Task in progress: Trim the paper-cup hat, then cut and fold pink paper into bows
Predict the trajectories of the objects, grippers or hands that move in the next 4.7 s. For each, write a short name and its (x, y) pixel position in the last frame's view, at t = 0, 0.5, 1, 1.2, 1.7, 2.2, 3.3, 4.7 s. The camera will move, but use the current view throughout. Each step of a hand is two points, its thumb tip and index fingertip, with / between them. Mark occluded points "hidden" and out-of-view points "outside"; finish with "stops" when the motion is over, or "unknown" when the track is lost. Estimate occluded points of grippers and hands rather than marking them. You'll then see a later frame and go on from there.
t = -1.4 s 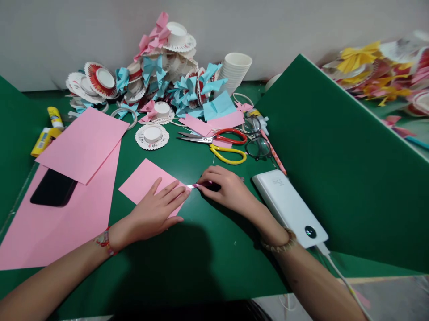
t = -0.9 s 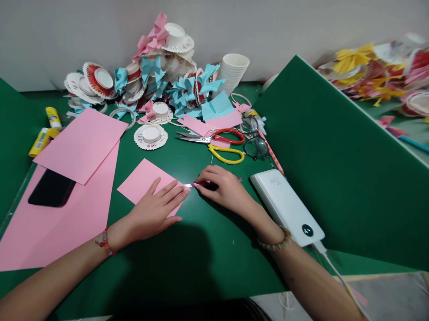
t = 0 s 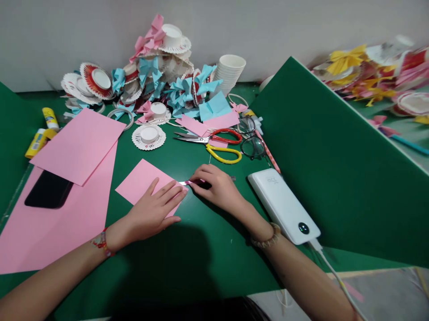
pink craft knife: (198, 183) (196, 181) (194, 179) (193, 179) (192, 178) (191, 178) (195, 180) (183, 174)
left hand: (180, 217)/(186, 193) (180, 219)/(186, 193) (180, 219)/(186, 193) (181, 219)/(185, 194) (181, 219)/(185, 194) (181, 218)/(174, 184) (188, 232)/(178, 188) (177, 212)/(172, 185)
right hand: (190, 182)/(190, 184) (187, 181)/(187, 183) (185, 180)/(185, 181) (184, 179)/(184, 181) (182, 178)/(182, 180) (182, 178)/(182, 180) (185, 181)/(185, 182) (173, 174)/(173, 176)

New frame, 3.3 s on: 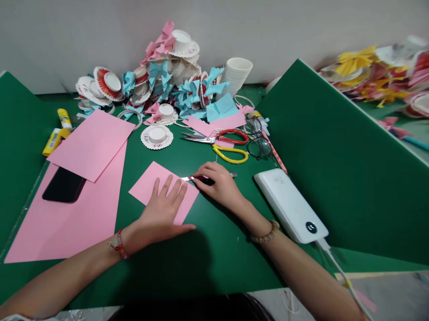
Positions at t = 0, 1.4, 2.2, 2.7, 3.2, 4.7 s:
pink craft knife: (202, 177) (190, 171) (187, 170) (184, 167) (181, 165) (177, 156)
left hand: (196, 228)/(186, 186) (185, 208)/(180, 183) (176, 198)/(173, 181) (176, 200)/(174, 180) (175, 200)/(173, 181) (167, 187)/(172, 181)
right hand: (193, 178)/(193, 180) (181, 171)/(180, 173) (179, 170)/(179, 172) (174, 167)/(174, 168) (170, 165)/(171, 166) (176, 186)/(177, 168)

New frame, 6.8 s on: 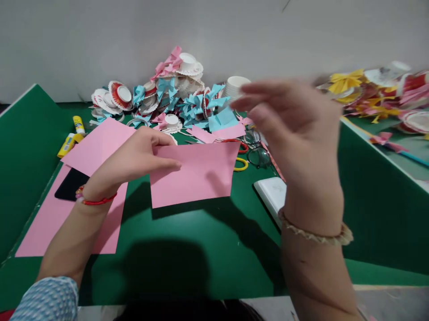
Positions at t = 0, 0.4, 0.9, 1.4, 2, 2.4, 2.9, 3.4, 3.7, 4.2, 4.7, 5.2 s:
pink paper piece: (194, 173) (228, 99) (176, 131) (199, 138) (193, 151) (199, 155) (199, 157) (199, 157) (200, 157) (200, 159) (203, 163) (204, 162)
left hand: (182, 164)/(173, 166) (151, 127)/(152, 147) (157, 128)/(171, 116) (167, 126)/(189, 129) (187, 152)/(181, 148) (185, 153)/(179, 148) (184, 150)/(173, 152) (181, 150)/(175, 154) (183, 149)/(175, 154) (175, 141)/(171, 148) (178, 144)/(176, 149) (176, 144)/(175, 149)
right hand: (236, 124)/(229, 104) (250, 127)/(247, 108) (194, 153)/(190, 159) (198, 154)/(196, 163) (204, 141)/(216, 138) (209, 149)/(212, 147) (212, 147)/(210, 151) (211, 147)/(210, 151) (210, 148)/(211, 152) (213, 148)/(217, 156) (213, 150)/(213, 157) (216, 149)/(215, 155)

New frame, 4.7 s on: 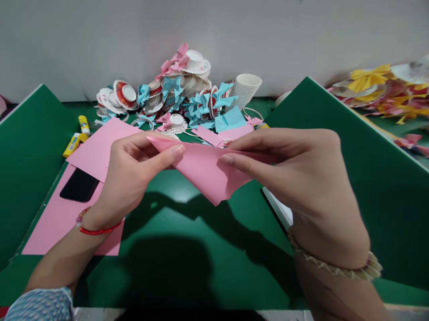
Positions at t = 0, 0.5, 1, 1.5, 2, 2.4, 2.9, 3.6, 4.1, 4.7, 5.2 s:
pink paper piece: (210, 169) (212, 168) (213, 170) (224, 184) (225, 187) (224, 188) (222, 186) (224, 187) (220, 191) (224, 195) (210, 179)
left hand: (184, 148)/(181, 153) (181, 148)/(180, 154) (189, 156)/(189, 156) (195, 161)/(191, 158) (194, 165)/(183, 170) (192, 163)/(192, 161) (189, 165)/(187, 166) (191, 167)/(190, 168) (192, 163)/(186, 172) (201, 172)/(206, 171) (179, 154)/(181, 158)
right hand: (221, 155)/(221, 162) (225, 154)/(224, 161) (219, 158)/(218, 162) (215, 164)/(213, 172) (213, 169)/(212, 175) (214, 169)/(213, 173) (213, 170)/(212, 175) (214, 169)/(210, 174) (211, 172)/(207, 178) (213, 172)/(210, 177) (223, 162)/(225, 167)

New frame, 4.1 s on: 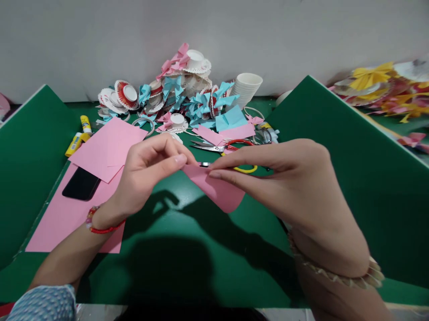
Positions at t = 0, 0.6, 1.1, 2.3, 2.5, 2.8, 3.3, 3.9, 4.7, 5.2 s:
pink paper piece: (220, 187) (224, 192) (210, 175) (192, 188) (191, 192) (192, 192) (192, 192) (191, 192) (191, 192) (186, 182)
left hand: (193, 160)/(187, 169) (202, 169)/(207, 168) (180, 152)/(182, 155) (155, 159)/(158, 161) (163, 184)/(173, 178) (166, 192)/(175, 181) (168, 192)/(173, 176) (186, 217)/(181, 180) (185, 252)/(193, 205) (167, 175)/(165, 174)
right hand: (212, 169)/(208, 175) (214, 169)/(210, 174) (223, 159)/(225, 164) (192, 175)/(194, 177) (191, 179)/(192, 180) (192, 180)/(192, 180) (191, 180)/(193, 180) (191, 180)/(192, 180) (191, 180)/(192, 180) (190, 171)/(192, 173)

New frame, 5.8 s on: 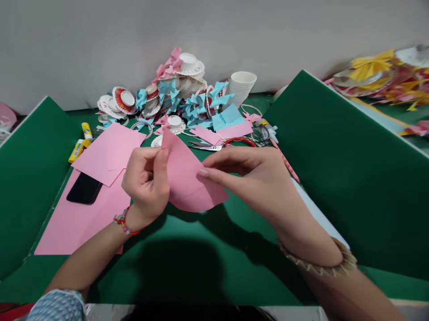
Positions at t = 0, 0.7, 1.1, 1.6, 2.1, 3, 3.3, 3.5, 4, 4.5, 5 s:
pink paper piece: (188, 178) (189, 173) (190, 179) (188, 196) (189, 195) (190, 196) (190, 196) (190, 195) (187, 197) (175, 207) (173, 206)
left hand: (162, 150)/(169, 161) (192, 163)/(191, 169) (189, 164)/(185, 167) (171, 188)/(170, 174) (175, 193)/(173, 175) (190, 188)/(188, 187) (188, 192)/(188, 184) (188, 193)/(186, 182) (173, 179)/(166, 171) (183, 192)/(171, 200) (187, 196)/(166, 200)
right hand: (195, 172)/(199, 175) (198, 170)/(204, 171) (202, 165)/(203, 173) (190, 181)/(193, 184) (191, 180)/(193, 184) (197, 180)/(195, 184) (196, 180)/(194, 185) (196, 180)/(195, 185) (189, 182)/(192, 185) (184, 193)/(185, 200) (192, 181)/(192, 185)

